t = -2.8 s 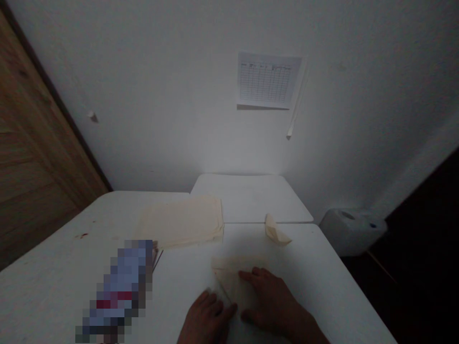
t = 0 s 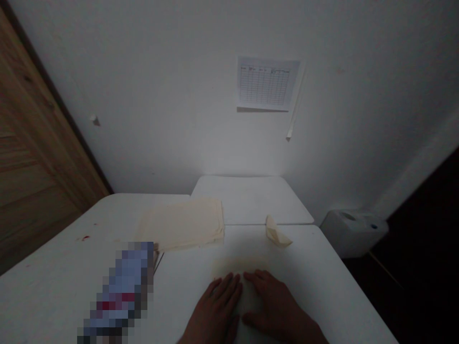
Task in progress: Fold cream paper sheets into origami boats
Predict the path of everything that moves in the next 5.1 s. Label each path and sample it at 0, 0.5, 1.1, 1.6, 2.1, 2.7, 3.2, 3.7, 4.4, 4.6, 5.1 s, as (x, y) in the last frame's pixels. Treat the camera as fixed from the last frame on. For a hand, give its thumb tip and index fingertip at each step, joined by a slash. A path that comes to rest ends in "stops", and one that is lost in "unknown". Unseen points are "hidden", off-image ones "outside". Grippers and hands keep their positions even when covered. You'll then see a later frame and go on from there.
left hand: (229, 314)/(246, 287) (229, 315)/(246, 286) (229, 316)/(244, 289) (226, 316)/(243, 289) (227, 317)/(242, 297) (230, 331)/(243, 308) (224, 332)/(239, 307) (205, 307)/(220, 284) (202, 305)/(217, 282) (216, 329)/(237, 310) (205, 303)/(219, 285)

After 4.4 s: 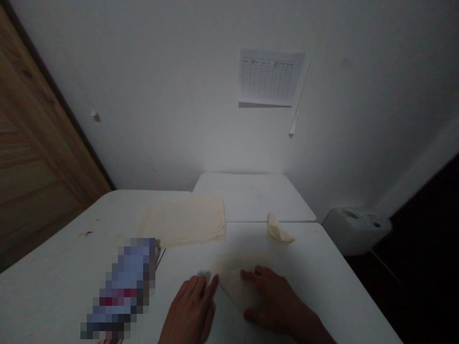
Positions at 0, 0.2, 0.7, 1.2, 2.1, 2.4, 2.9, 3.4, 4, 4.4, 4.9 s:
partly folded cream paper sheet: (241, 283) (241, 283) (242, 283) (242, 284) (249, 281) (250, 281) (251, 282) (248, 278) (245, 277) stops
left hand: (205, 300)/(219, 278) (218, 324)/(240, 305) (207, 298)/(221, 281) (224, 319)/(245, 303) (240, 304)/(248, 291) (241, 304)/(248, 291) (251, 323)/(252, 307) (247, 311)/(249, 312) (241, 308)/(246, 315) (241, 315)/(245, 321) (239, 316)/(247, 319)
right hand: (250, 322)/(244, 273) (249, 321)/(243, 273) (252, 322)/(244, 273) (257, 313)/(245, 275) (274, 307)/(264, 278) (277, 320)/(265, 293) (277, 309)/(271, 309) (277, 295)/(273, 296) (258, 275)/(253, 268) (256, 274)/(251, 268) (254, 272)/(250, 267)

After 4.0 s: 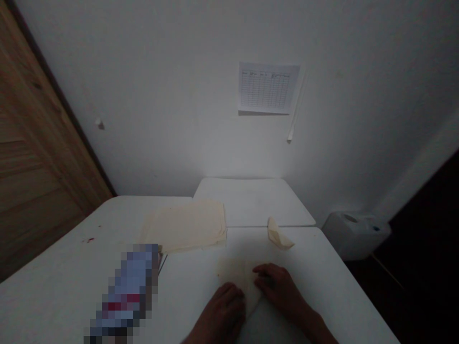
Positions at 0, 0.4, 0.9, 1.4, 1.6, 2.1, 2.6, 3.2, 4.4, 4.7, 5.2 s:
left hand: (242, 314)/(247, 322) (242, 322)/(246, 328) (240, 322)/(248, 325) (243, 322)/(248, 327) (243, 314)/(244, 325) (241, 315)/(247, 315) (241, 312)/(248, 319) (240, 323)/(251, 310) (239, 319)/(251, 307) (239, 321)/(251, 311) (240, 321)/(251, 314)
right hand: (259, 281)/(253, 274) (256, 280)/(252, 274) (254, 277)/(251, 272) (255, 277)/(249, 273) (255, 278)/(250, 273) (255, 277)/(250, 270) (255, 278)/(251, 267) (256, 277)/(251, 268) (262, 319)/(249, 314) stops

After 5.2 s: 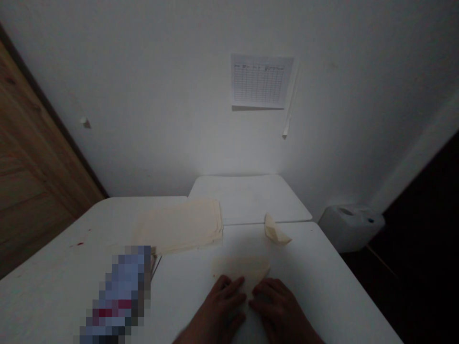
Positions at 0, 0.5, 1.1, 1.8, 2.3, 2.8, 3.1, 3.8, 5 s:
left hand: (238, 319)/(249, 312) (236, 318)/(249, 310) (235, 315)/(247, 311) (239, 317)/(247, 312) (239, 314)/(248, 308) (236, 310)/(249, 300) (234, 309)/(247, 291) (222, 304)/(229, 281) (226, 274)/(232, 266)
right hand: (260, 313)/(248, 309) (257, 318)/(247, 314) (255, 318)/(247, 314) (266, 308)/(252, 298) (278, 283)/(268, 271) (262, 293)/(252, 288) (253, 291)/(252, 291) (244, 312)/(250, 286) (251, 308)/(252, 278)

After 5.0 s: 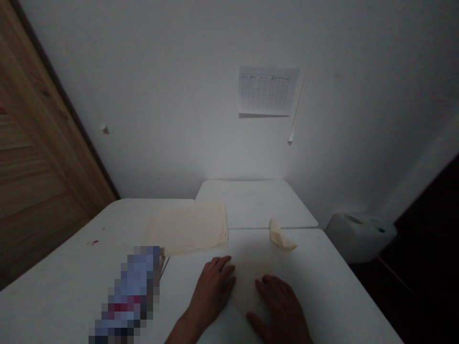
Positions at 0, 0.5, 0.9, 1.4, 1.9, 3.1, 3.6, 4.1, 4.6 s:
left hand: (231, 278)/(236, 271) (242, 307)/(250, 294) (247, 323)/(250, 293) (240, 284)/(248, 290) (237, 282)/(242, 262) (236, 279)/(239, 272) (238, 278)/(241, 273) (240, 278)/(240, 283) (236, 285)/(239, 285)
right hand: (255, 314)/(257, 284) (260, 315)/(257, 292) (270, 306)/(261, 295) (267, 279)/(262, 269) (256, 285)/(248, 262) (254, 289)/(251, 268) (253, 281)/(251, 277) (254, 277)/(252, 281) (262, 282)/(257, 280)

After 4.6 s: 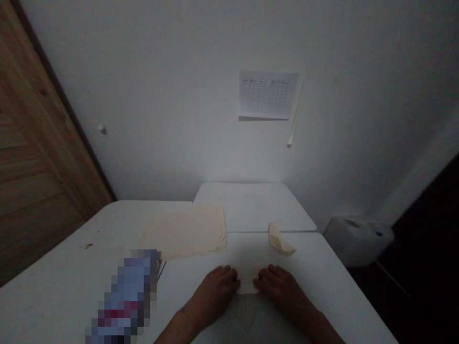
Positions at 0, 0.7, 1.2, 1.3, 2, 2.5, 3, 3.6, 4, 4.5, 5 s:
left hand: (234, 290)/(238, 290) (228, 301)/(239, 294) (225, 306)/(240, 296) (225, 308)/(240, 295) (223, 306)/(242, 287) (223, 307)/(241, 288) (219, 311)/(239, 296) (219, 311)/(241, 291) (207, 309)/(227, 291) (210, 309)/(223, 291) (210, 311)/(216, 293)
right hand: (261, 287)/(255, 285) (262, 298)/(255, 298) (255, 296)/(244, 286) (256, 299)/(242, 286) (273, 299)/(258, 283) (283, 293)/(275, 284) (258, 293)/(248, 289) (258, 294)/(245, 285) stops

